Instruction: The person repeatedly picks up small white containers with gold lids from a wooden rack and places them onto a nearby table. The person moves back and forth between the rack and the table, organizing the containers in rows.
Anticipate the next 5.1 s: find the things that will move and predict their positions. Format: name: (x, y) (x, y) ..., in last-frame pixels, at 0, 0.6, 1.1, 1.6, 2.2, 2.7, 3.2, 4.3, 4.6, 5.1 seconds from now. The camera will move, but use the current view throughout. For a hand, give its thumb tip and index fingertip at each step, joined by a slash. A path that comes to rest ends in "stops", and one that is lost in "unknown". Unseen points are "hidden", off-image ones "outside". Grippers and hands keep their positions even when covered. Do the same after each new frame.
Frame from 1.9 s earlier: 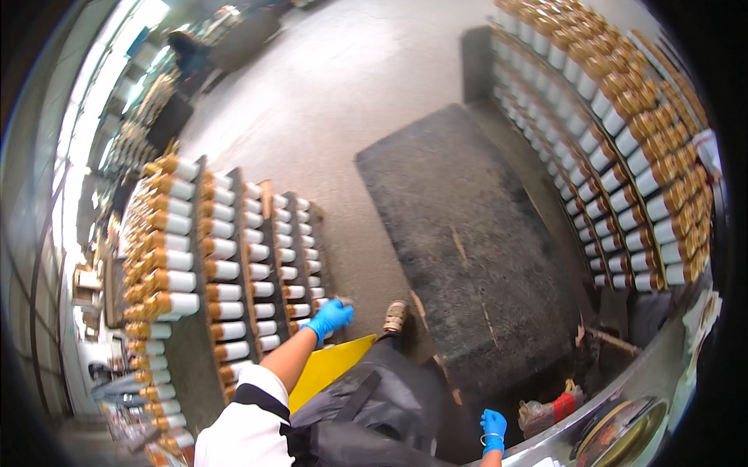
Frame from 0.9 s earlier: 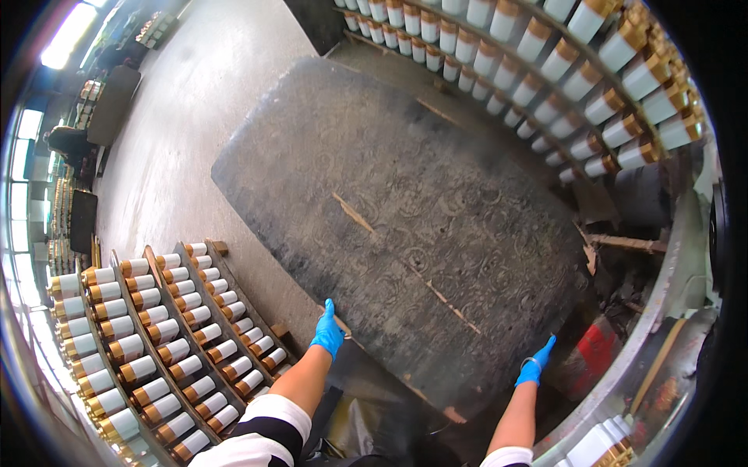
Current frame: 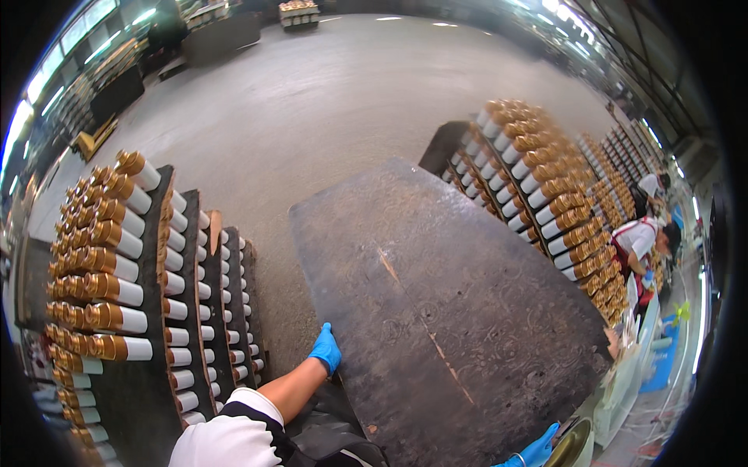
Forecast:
large dark wooden board: (444, 315) (426, 256) (412, 274) (369, 346) (339, 353) (306, 299) (262, 239) (252, 239) (242, 234) (242, 234)
left hand: (327, 324)/(342, 325) (326, 323)/(349, 330) (293, 248)/(305, 263) (316, 205)/(295, 237) (308, 305)/(295, 309) (277, 218)/(269, 226) (239, 211)/(235, 216) (223, 269)/(220, 267) (275, 276)/(277, 274) (324, 322)/(324, 317)
right hand: (554, 417)/(550, 429) (541, 326)/(547, 338) (492, 417)/(510, 420) outside outside (373, 408)/(381, 404) (332, 385)/(353, 364) (352, 384)/(366, 366) (373, 393)/(384, 378) (386, 361)/(383, 353)

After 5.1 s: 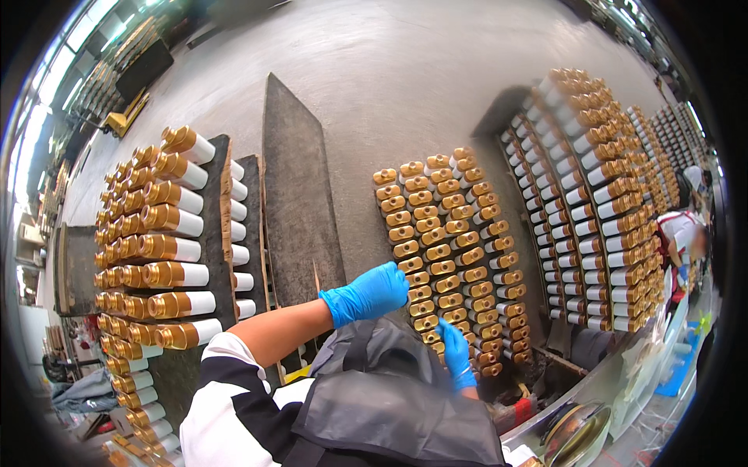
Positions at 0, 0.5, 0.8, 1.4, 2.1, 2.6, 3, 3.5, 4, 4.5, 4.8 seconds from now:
pair of white and gold containers: (387, 183) (387, 183) (387, 183) (385, 183) (381, 188) (371, 180) (430, 267) (513, 412) (513, 445) (523, 439) (523, 444)
pair of white and gold containers: (414, 176) (414, 176) (414, 176) (410, 175) (410, 176) (436, 191) (488, 353) outside outside outside outside
left hand: (393, 296)/(394, 292) (396, 287)/(395, 286) (375, 195)/(375, 191) (384, 194)/(382, 190) (379, 194)/(375, 191) (367, 186)/(363, 177) (459, 271)/(468, 249) (512, 420)/(527, 414) (521, 450)/(522, 455) (533, 448)/(534, 450) (536, 453)/(536, 454)
right hand: (444, 330)/(441, 322) (412, 266)/(410, 253) (410, 233)/(412, 230) (416, 180)/(413, 171) (411, 176)/(412, 176) (438, 202)/(444, 198) (485, 357)/(490, 359) outside outside outside outside

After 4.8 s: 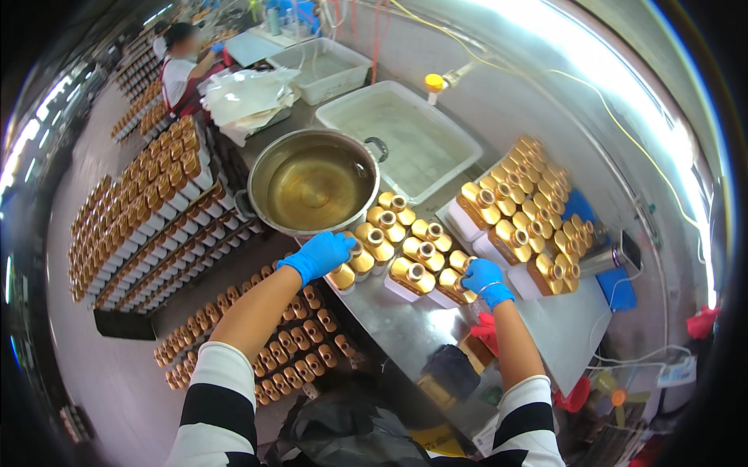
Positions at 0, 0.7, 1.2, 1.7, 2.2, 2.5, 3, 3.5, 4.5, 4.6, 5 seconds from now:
steel pot of liquid: (313, 183) (313, 183) (313, 183) (313, 183) (320, 182) (319, 180) (297, 164) (286, 152) stops
left hand: (339, 258)/(340, 255) (289, 398)/(288, 397) (268, 448)/(271, 448) (259, 450)/(261, 452) (262, 435)/(263, 432) (270, 423)/(268, 414) (265, 428)/(264, 419) (265, 445)/(264, 437) outside outside (273, 462)/(276, 463)
right hand: (464, 281)/(469, 277) (419, 296)/(418, 282) (281, 393)/(275, 383) (265, 398)/(269, 389) (337, 216)/(334, 224) (329, 223)/(330, 225) (303, 202)/(302, 204) (286, 185)/(285, 187) (311, 346)/(314, 351) (315, 350)/(318, 354) (292, 367)/(295, 369)

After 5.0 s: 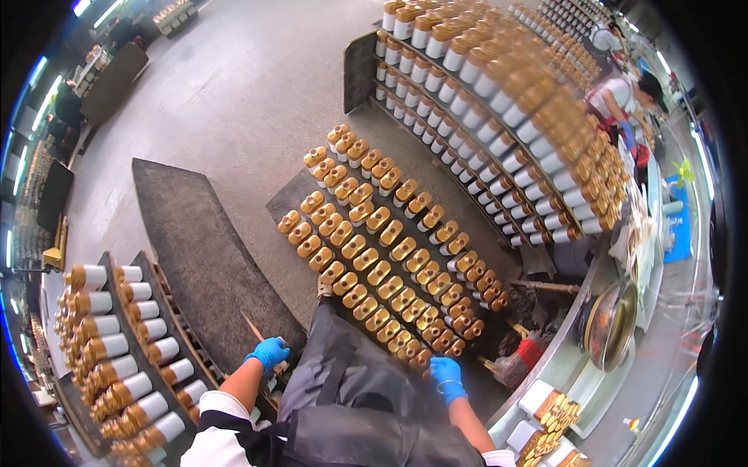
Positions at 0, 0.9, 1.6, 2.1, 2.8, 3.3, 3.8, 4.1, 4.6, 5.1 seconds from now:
pair of white and gold containers: (294, 228) (296, 228) (284, 218) (320, 229) (546, 335) (568, 371) (569, 383) (572, 384) (573, 376) (573, 376)
pair of white and gold containers: (317, 208) (316, 210) (311, 204) (405, 238) (573, 363) (587, 377) stops
left hand: (288, 350)/(283, 347) (301, 238)/(295, 237) (283, 228)/(277, 225) (313, 231)/(319, 222) (544, 337)/(554, 334) (571, 369)/(576, 370) (576, 379)/(578, 380) (580, 381)/(582, 382) (420, 339)/(414, 332) (301, 345)/(291, 339)
right hand: (432, 362)/(428, 362) (322, 212)/(318, 210) (305, 211)/(310, 209) (399, 250)/(408, 247) (568, 367)/(569, 369) (585, 378)/(584, 380) (584, 382)/(583, 386) (583, 384)/(582, 385) (579, 390)/(581, 392) (588, 398)/(590, 396)

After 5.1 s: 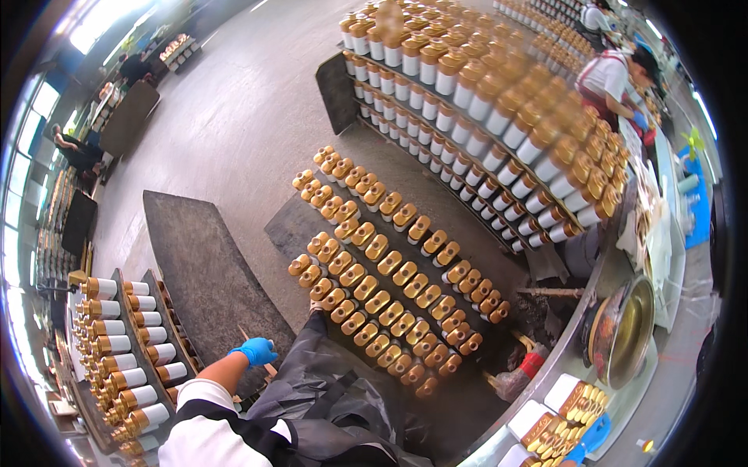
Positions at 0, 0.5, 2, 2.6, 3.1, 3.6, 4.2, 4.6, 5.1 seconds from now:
white and gold container: (303, 179) (303, 179) (239, 220) (340, 298) (531, 384) (563, 369) (569, 386) stops
white and gold container: (311, 189) (311, 189) (249, 225) (333, 330) (517, 402) (555, 384) (559, 411) (562, 414) outside
pair of white and gold containers: (327, 202) (327, 202) (300, 195) (423, 433) outside outside (514, 446) (520, 454) (514, 456)
left hand: (276, 356)/(269, 350) (282, 244)/(280, 243) (242, 233)/(236, 231) (317, 317)/(327, 297) (522, 385)/(530, 377) (560, 372)/(568, 369) (564, 383)/(581, 402) (561, 391)/(570, 394) outside
right hand: (599, 416)/(603, 413) (369, 262)/(369, 252) (303, 205)/(307, 207) (411, 447)/(421, 445) outside outside (514, 460)/(518, 461) outside outside

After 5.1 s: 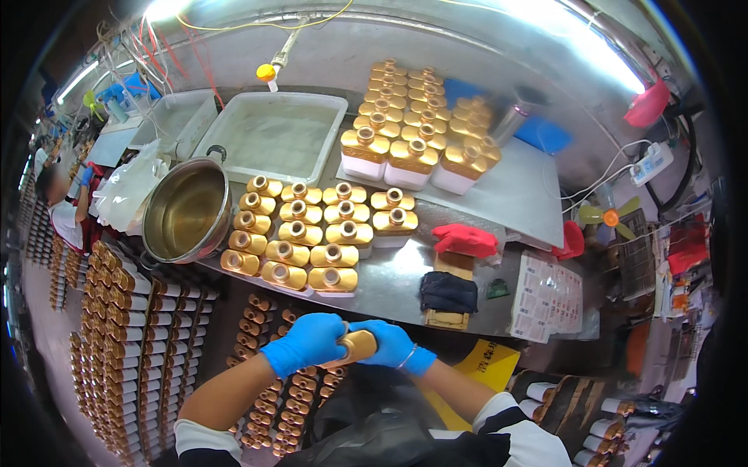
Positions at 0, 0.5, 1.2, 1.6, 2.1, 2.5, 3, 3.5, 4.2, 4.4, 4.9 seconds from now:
white and gold container: (353, 346) (398, 261) (398, 244) (396, 251) stops
pair of white and gold containers: (227, 457) (227, 457) (227, 457) (227, 457) (227, 457) (227, 457) (226, 454) (243, 465) outside outside outside
pair of white and gold containers: (227, 444) (227, 444) (227, 444) (227, 444) (227, 444) (227, 444) (227, 444) (229, 441) outside outside (364, 394)
left hand: (345, 350)/(337, 338) (312, 401)/(308, 395) outside outside outside (236, 463)/(234, 462) (223, 450)/(222, 451) (248, 465)/(250, 466) outside outside outside
right hand: (359, 359)/(355, 323) (403, 270)/(410, 245) (413, 235)/(423, 236) (374, 298)/(381, 296) (317, 435)/(319, 430) (268, 455)/(267, 451) (226, 440)/(228, 434) (225, 436)/(229, 432) outside outside (367, 396)/(378, 388)

